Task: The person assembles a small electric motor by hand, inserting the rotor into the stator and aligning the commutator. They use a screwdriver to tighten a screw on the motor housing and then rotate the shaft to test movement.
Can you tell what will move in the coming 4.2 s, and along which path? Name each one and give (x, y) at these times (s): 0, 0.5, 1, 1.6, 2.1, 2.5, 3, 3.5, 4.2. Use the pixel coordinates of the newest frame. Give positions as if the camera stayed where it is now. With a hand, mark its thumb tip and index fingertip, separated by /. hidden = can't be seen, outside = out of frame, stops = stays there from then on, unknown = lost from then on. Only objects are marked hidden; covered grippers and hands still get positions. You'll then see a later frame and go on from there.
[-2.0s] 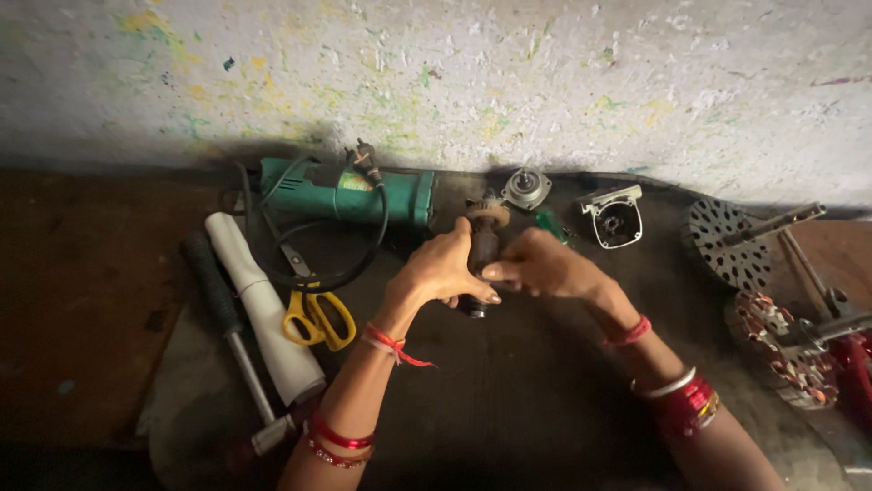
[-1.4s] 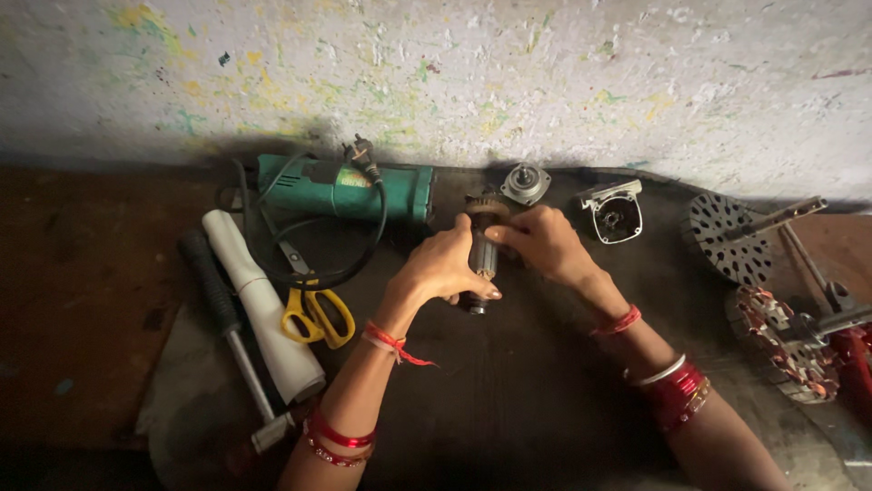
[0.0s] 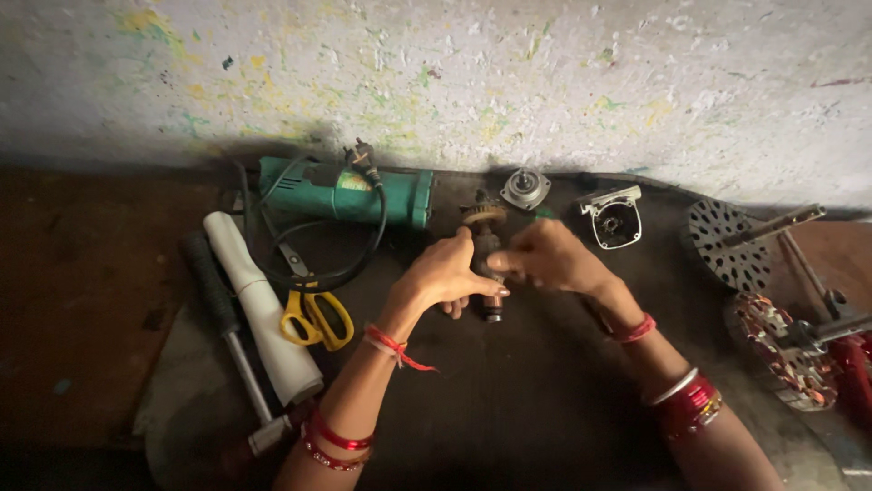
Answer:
left hand: (503, 292)/(463, 254) (503, 288)/(464, 255) (504, 291)/(464, 251) (515, 265)/(466, 247) (496, 270)/(480, 217) (497, 273)/(491, 217) (496, 289)/(472, 234) stops
right hand: (494, 259)/(519, 276) (493, 240)/(523, 245) (495, 269)/(524, 277) (498, 236)/(519, 251) (487, 249)/(514, 264) (491, 256)/(508, 265) (495, 242)/(512, 248) (495, 263)/(513, 274) (493, 263)/(513, 279)

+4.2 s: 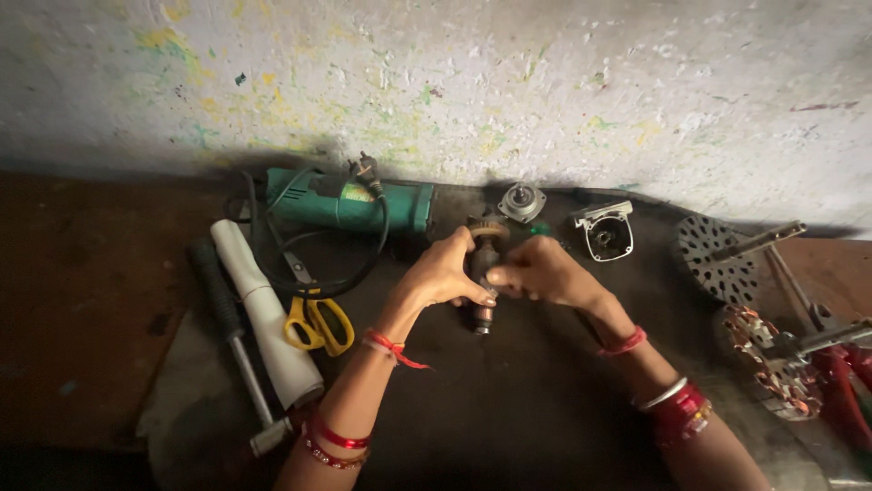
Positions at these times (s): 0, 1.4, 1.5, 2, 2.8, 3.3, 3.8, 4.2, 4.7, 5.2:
left hand: (489, 302)/(468, 251) (501, 286)/(497, 234) (495, 281)/(481, 246) (496, 304)/(467, 252) stops
right hand: (489, 273)/(508, 289) (489, 259)/(516, 272) (490, 255)/(510, 268) (490, 258)/(509, 259) (491, 283)/(513, 296) (496, 253)/(515, 269) (489, 283)/(508, 294) (486, 279)/(504, 293) (497, 254)/(513, 263) (488, 281)/(506, 292)

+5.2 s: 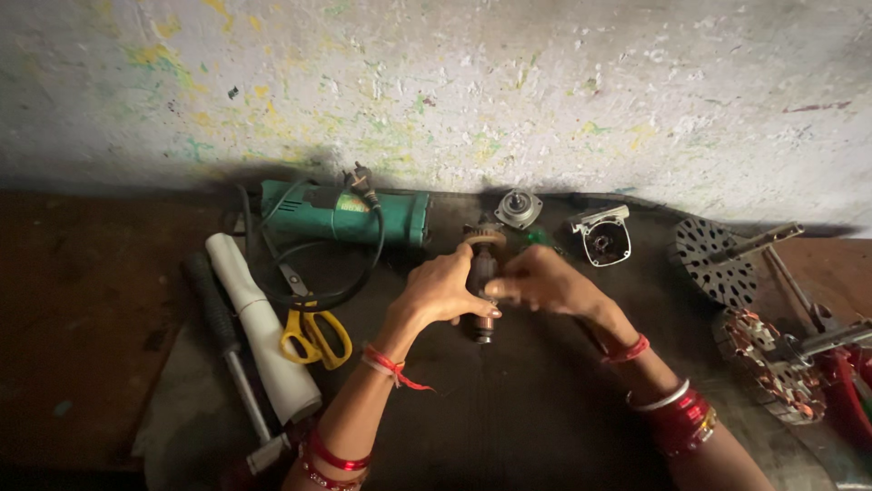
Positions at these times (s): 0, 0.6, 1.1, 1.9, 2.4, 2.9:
right hand: (486, 289)/(505, 300) (493, 265)/(515, 280) (486, 285)/(507, 298) (492, 274)/(512, 291) (490, 270)/(511, 290) (486, 285)/(502, 297)

